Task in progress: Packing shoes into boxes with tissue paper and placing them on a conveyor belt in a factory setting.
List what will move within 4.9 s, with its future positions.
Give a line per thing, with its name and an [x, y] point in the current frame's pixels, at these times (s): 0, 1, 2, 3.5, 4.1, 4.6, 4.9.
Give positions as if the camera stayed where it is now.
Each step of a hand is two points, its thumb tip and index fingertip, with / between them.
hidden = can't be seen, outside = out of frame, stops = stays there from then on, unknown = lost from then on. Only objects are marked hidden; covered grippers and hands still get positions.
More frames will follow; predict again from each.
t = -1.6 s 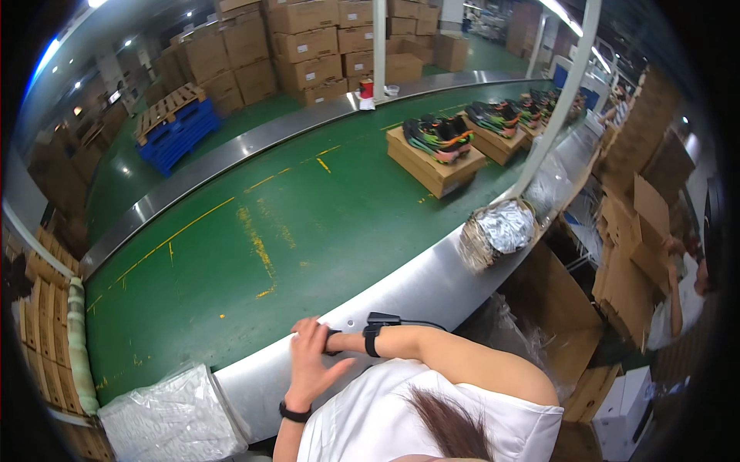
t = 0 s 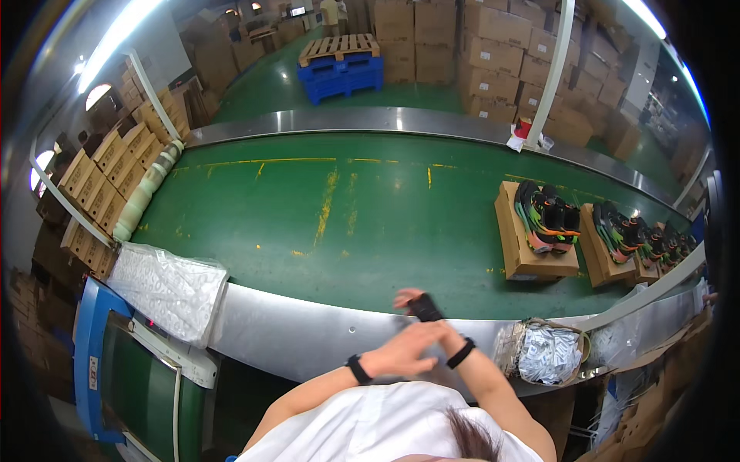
brown cardboard shoebox: [532, 243] [515, 253] [436, 267] [423, 240] [393, 253] [387, 247] [387, 247]
small white desiccant packet: hidden hidden hidden hidden hidden [502, 263] [321, 285]
pair of small white desiccant packets: hidden hidden hidden hidden hidden [518, 255] [377, 245]
left hand: [428, 360]/[441, 334] [190, 442]/[222, 434] [388, 355]/[389, 359] [408, 296]/[405, 287] [328, 306]/[323, 297] [280, 378]/[284, 376] [250, 377]/[255, 375]
right hand: [402, 300]/[398, 298] [496, 260]/[494, 270] [464, 258]/[470, 255] [445, 288]/[465, 261] [553, 345]/[559, 347] [531, 261]/[535, 252] [394, 241]/[396, 230]

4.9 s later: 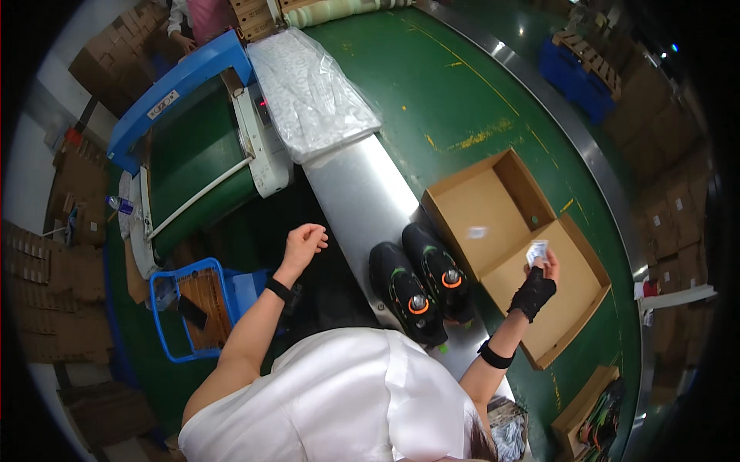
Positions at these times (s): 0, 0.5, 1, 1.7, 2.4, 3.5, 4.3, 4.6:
black and green sneaker: [406, 293] [406, 293] [406, 293] [406, 293] [406, 293] [406, 293] [433, 268] [529, 218]
white patterned tissue paper sheet: hidden hidden [320, 104] [365, 81] [499, 213] [518, 246] [527, 248] [535, 241]
small white desiccant packet: [476, 232] [449, 197] [449, 197] [449, 197] [449, 197] [449, 197] hidden hidden
pair of small white desiccant packets: [536, 252] [492, 242] [381, 212] [376, 206] stops
left hand: [319, 228]/[324, 229] [318, 114]/[317, 113] [336, 126]/[334, 115] [375, 67]/[377, 66] [403, 160]/[402, 160] [391, 151]/[390, 159] [450, 168]/[447, 176] [452, 153]/[449, 155]
right hand: [541, 260]/[549, 253] [500, 245]/[501, 243] [391, 218]/[394, 203] [417, 210]/[443, 175] [566, 390]/[566, 387] [556, 370]/[553, 376] [440, 320]/[449, 327] [520, 237]/[515, 242]

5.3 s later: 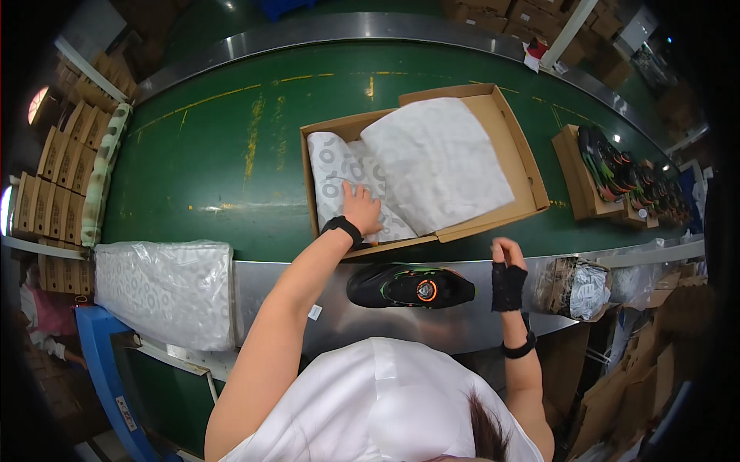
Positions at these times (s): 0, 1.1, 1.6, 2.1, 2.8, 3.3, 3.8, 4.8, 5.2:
brown cardboard shoebox: [424, 170] [424, 170] [405, 171] [343, 181] [254, 256] [185, 433] [185, 433] hidden hidden
black and green sneaker: [410, 286] [356, 182] [371, 193] hidden hidden hidden hidden hidden hidden
white patterned tissue paper sheet: [410, 171] [415, 170] [370, 171] hidden hidden hidden hidden hidden hidden
pair of small white desiccant packets: [314, 312] [314, 312] [314, 312] [314, 312] [314, 312] [309, 297] hidden hidden hidden
left hand: [383, 225]/[376, 202] [343, 166]/[358, 174] [288, 199]/[293, 199] [301, 217]/[309, 221] [224, 336]/[236, 315] [215, 403]/[221, 391] [305, 320]/[288, 305] [317, 334]/[306, 310] [351, 372]/[369, 356]
right hand: [494, 247]/[495, 241] [499, 186]/[517, 168] [449, 242]/[451, 226] [401, 235]/[389, 220] [371, 275]/[379, 239] [323, 303]/[316, 287] [332, 292]/[329, 286] [374, 281]/[376, 277] [376, 289]/[379, 286]

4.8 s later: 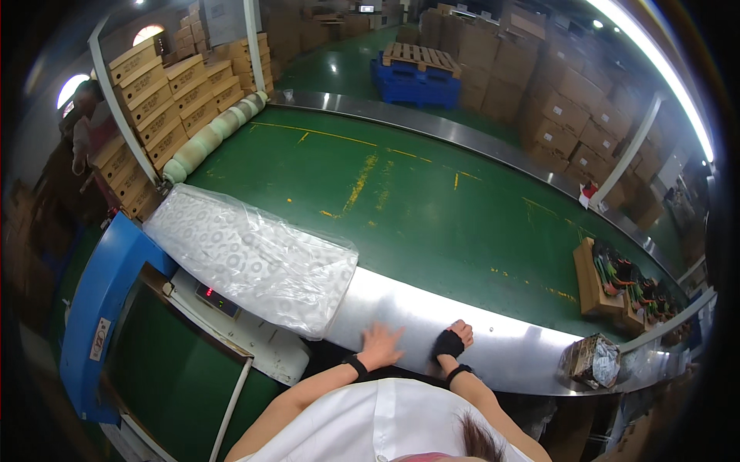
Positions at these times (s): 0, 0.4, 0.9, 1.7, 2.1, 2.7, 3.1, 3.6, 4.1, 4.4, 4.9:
pair of small white desiccant packets: hidden hidden hidden hidden [424, 270] [443, 294] [454, 308] [465, 323] [417, 331] [404, 319] [392, 306]
brown cardboard shoebox: [594, 283] [594, 283] [594, 283] [594, 283] [594, 283] [594, 283] [594, 283] [584, 283] [567, 296] [530, 285] [530, 285]
black and green sneaker: [606, 269] [606, 269] [606, 269] [606, 269] [606, 269] [606, 269] [606, 269] [606, 269] [606, 269] [606, 269] [532, 268]
black and green sneaker: [621, 269] [621, 269] [621, 269] [621, 269] [621, 269] [621, 269] [621, 269] [621, 269] [621, 269] [621, 269] [555, 262]
left hand: [403, 354]/[402, 331] [437, 385]/[457, 373] [433, 383]/[456, 368] [440, 327]/[438, 335] [452, 338]/[455, 339] [445, 272]/[462, 294] [490, 284]/[501, 290] [468, 310]/[476, 315] [420, 314]/[429, 319] [410, 303]/[418, 308] [399, 287]/[404, 294]
right hand: [454, 328]/[457, 325] [452, 336]/[455, 334] [453, 339]/[457, 337] [437, 278]/[439, 275] [429, 261]/[424, 262] [446, 295]/[449, 281] [492, 307]/[495, 288] [588, 315]/[579, 319] [553, 305]/[547, 313] [566, 294]/[570, 290] [552, 284]/[555, 285]

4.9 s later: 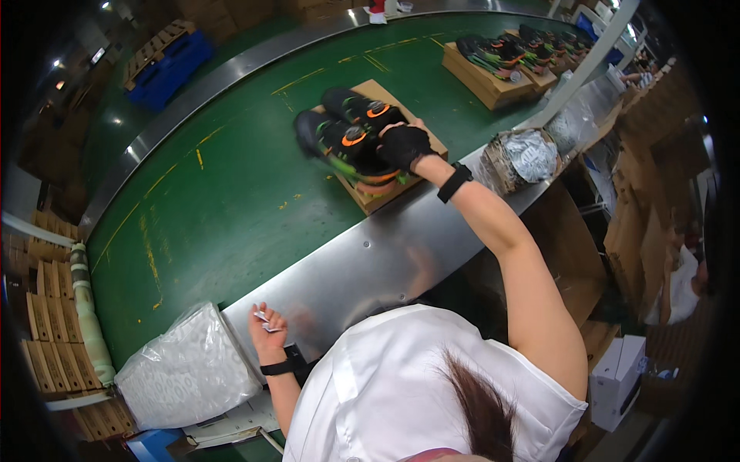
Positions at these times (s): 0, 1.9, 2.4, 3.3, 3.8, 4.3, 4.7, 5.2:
pair of small white desiccant packets: [265, 320] [327, 206] [327, 206] [327, 206] [327, 206] [327, 206] hidden hidden
black and green sneaker: [345, 150] [350, 300] [350, 300] [350, 300] [350, 300] [347, 300] [292, 240] hidden
black and green sneaker: [365, 118] [328, 257] stops
white patterned tissue paper sheet: hidden hidden [189, 373] [233, 220] [342, 141] [346, 154] [314, 156] [330, 145]
left hand: [252, 302]/[260, 304] [212, 349]/[213, 347] [217, 348]/[205, 349] [285, 126]/[285, 127] [246, 213]/[224, 224] [261, 214]/[266, 219] [225, 218]/[225, 223] [275, 171]/[281, 181]
right hand: [379, 148]/[385, 142] [358, 195]/[350, 179] [343, 216]/[341, 211] [334, 161]/[337, 144] [504, 124]/[520, 122] [391, 280]/[390, 273] [354, 240]/[357, 238] [299, 222]/[298, 216]

